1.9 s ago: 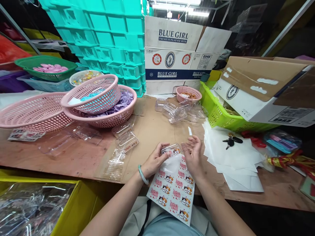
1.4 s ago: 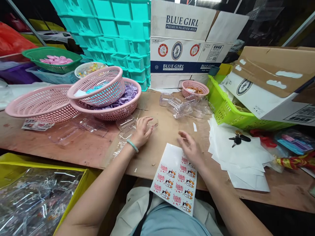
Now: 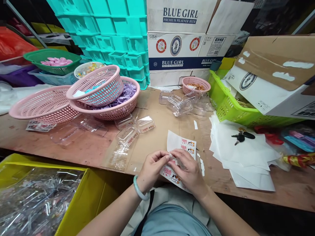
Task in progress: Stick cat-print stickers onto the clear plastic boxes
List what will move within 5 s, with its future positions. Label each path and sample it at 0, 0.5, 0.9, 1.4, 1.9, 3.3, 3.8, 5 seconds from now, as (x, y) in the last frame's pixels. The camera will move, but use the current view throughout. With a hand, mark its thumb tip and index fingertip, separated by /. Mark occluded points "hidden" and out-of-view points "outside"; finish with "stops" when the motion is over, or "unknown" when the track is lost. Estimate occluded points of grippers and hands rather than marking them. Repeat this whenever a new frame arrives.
cat-print sticker sheet: (179, 161) (183, 171) (185, 168) (186, 166) (186, 168) (186, 181) (189, 176) (184, 177)
cat-print sticker: hidden hidden hidden hidden (177, 160) (201, 149) (197, 139) (193, 142)
left hand: (171, 156)/(171, 159) (175, 160)/(172, 160) (179, 162)/(178, 160) (178, 161)/(177, 160) (176, 161)/(176, 160) (172, 165)/(172, 158) (180, 149)/(180, 141) (167, 138)/(170, 135)
right hand: (172, 161)/(169, 154) (179, 154)/(174, 156) (178, 157)/(174, 156) (177, 160)/(173, 157) (177, 161)/(174, 157) (198, 146)/(198, 141) (197, 134)/(193, 136) (190, 148)/(199, 142)

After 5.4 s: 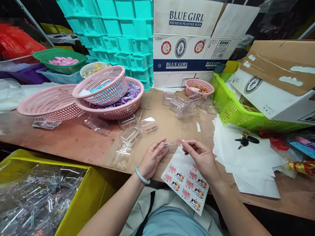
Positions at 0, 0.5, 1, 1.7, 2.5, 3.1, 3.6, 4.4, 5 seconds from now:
cat-print sticker sheet: (186, 180) (186, 180) (186, 180) (186, 180) (190, 170) (190, 160) (185, 148) (188, 155) (190, 165)
clear plastic box: (170, 147) (169, 149) (169, 149) (171, 148) (146, 139) stops
cat-print sticker: (179, 144) (173, 149) (171, 150) (171, 150) (149, 142) stops
cat-print sticker: hidden hidden hidden hidden hidden (182, 175) (187, 167) (220, 157) (192, 148)
left hand: (164, 144)/(165, 139) (164, 144)/(167, 139) (163, 144)/(166, 139) (170, 150)/(167, 140) (148, 146)/(141, 134) (175, 167)/(175, 173) (185, 167)/(188, 171) (176, 172)/(169, 174) (189, 145)/(190, 151)
right hand: (184, 145)/(183, 145) (174, 147)/(177, 154) (173, 147)/(175, 154) (171, 150)/(176, 157) (173, 191)/(170, 167) (196, 182)/(184, 172) (189, 175)/(185, 165) (231, 155)/(227, 155) (197, 149)/(191, 148)

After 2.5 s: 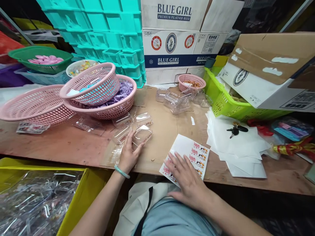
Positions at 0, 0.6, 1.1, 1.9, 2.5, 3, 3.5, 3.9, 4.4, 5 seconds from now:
cat-print sticker sheet: (186, 161) (186, 152) (180, 141) (184, 148) (186, 157) stops
clear plastic box: hidden hidden hidden hidden hidden (197, 97) (188, 118) (173, 147) (172, 149) (172, 150)
cat-print sticker: hidden (178, 166) (183, 158) (212, 146) (186, 141) (205, 89) (203, 113) (192, 129) (173, 151) (172, 150)
left hand: (144, 143)/(136, 131) (171, 159)/(172, 165) (181, 158)/(184, 162) (172, 164)/(166, 167) (183, 137)/(185, 143) (183, 138)/(183, 139) (182, 128)/(175, 116) (165, 147)/(166, 139) (163, 147)/(167, 141) (164, 147)/(168, 141)
right hand: (171, 183)/(167, 160) (192, 172)/(180, 163) (185, 165)/(181, 156) (222, 144)/(219, 143) (191, 140)/(186, 140) (201, 89)/(208, 85) (199, 112)/(208, 108) (198, 133)/(198, 130) (175, 147)/(177, 153) (174, 147)/(177, 153)

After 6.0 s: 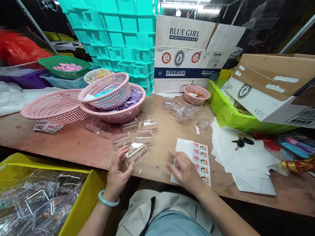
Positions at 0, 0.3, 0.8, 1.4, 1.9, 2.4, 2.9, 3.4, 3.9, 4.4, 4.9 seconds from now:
cat-print sticker sheet: (192, 162) (192, 163) (192, 162) (185, 160) (180, 157) (189, 164) (190, 167) stops
clear plastic box: (204, 122) (204, 122) (204, 122) (204, 122) (204, 122) (204, 122) (204, 122) (206, 124) (187, 153) (178, 157) (177, 158)
cat-print sticker: (183, 170) (183, 170) (183, 169) (183, 168) (178, 167) (185, 158) (192, 150) (211, 120) (199, 134) (181, 157) (178, 158)
left hand: (134, 160)/(130, 148) (143, 162)/(138, 152) (186, 173)/(186, 180) (185, 171)/(186, 174) (180, 172)/(185, 172) (176, 173)/(172, 161) (188, 151)/(189, 149) (191, 145)/(191, 145) (182, 144)/(183, 142) (173, 151)/(176, 147) (172, 151)/(175, 147)
right hand: (168, 166)/(167, 151) (192, 188)/(183, 174) (186, 178)/(181, 169) (188, 165)/(183, 163) (180, 170)/(178, 165) unknown

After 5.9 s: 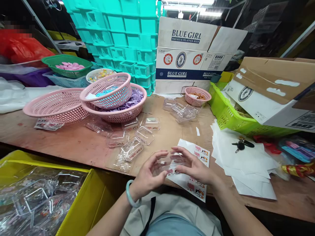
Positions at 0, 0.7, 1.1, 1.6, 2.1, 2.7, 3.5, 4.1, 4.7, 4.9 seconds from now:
cat-print sticker sheet: (190, 169) (190, 162) (198, 164) (192, 153) (188, 152) (178, 161) (177, 165) stops
clear plastic box: (170, 164) (145, 152) stops
clear plastic box: hidden hidden hidden hidden hidden (190, 115) (185, 112) (182, 130) (180, 148) (180, 151)
cat-print sticker: (172, 172) (148, 157) stops
cat-print sticker: hidden hidden (213, 183) (213, 183) (200, 170) (224, 165) (205, 132) (215, 133) (213, 126) (202, 131)
left hand: (167, 168)/(168, 153) (185, 184)/(190, 200) (190, 188)/(193, 202) (195, 173)/(196, 172) (196, 168)/(198, 166) (182, 179)/(191, 194) (189, 132)/(185, 118) (180, 128)/(174, 123) (173, 142)/(175, 139) (177, 149)/(175, 143)
right hand: (173, 165)/(170, 148) (203, 196)/(194, 183) (212, 200)/(201, 191) (203, 188)/(203, 178) (196, 176)/(192, 168) (228, 163)/(223, 159) (204, 135)/(202, 135) (206, 133)/(208, 130) (205, 126)/(209, 123) (206, 132)/(205, 133)

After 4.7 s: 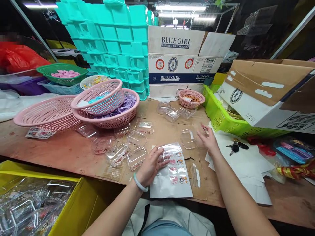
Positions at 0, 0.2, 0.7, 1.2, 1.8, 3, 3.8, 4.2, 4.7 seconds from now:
clear plastic box: (170, 154) (170, 156) (169, 157) (169, 156) (170, 156) (156, 138) stops
cat-print sticker: (204, 129) (192, 135) (170, 159) (169, 159) (170, 159) (156, 142) stops
left hand: (163, 148)/(165, 144) (167, 155)/(166, 148) (165, 152)/(167, 148) (163, 152)/(167, 148) (168, 157)/(167, 148) (165, 202)/(170, 212) (174, 179)/(177, 174) (173, 176)/(176, 172) (177, 177)/(180, 180)
right hand: (197, 130)/(201, 126) (196, 137)/(196, 138) (170, 156)/(176, 163) (168, 156)/(175, 164) (170, 157)/(174, 163) (181, 202)/(170, 191) (177, 191)/(173, 181) (182, 181)/(180, 175) (183, 181)/(179, 179)

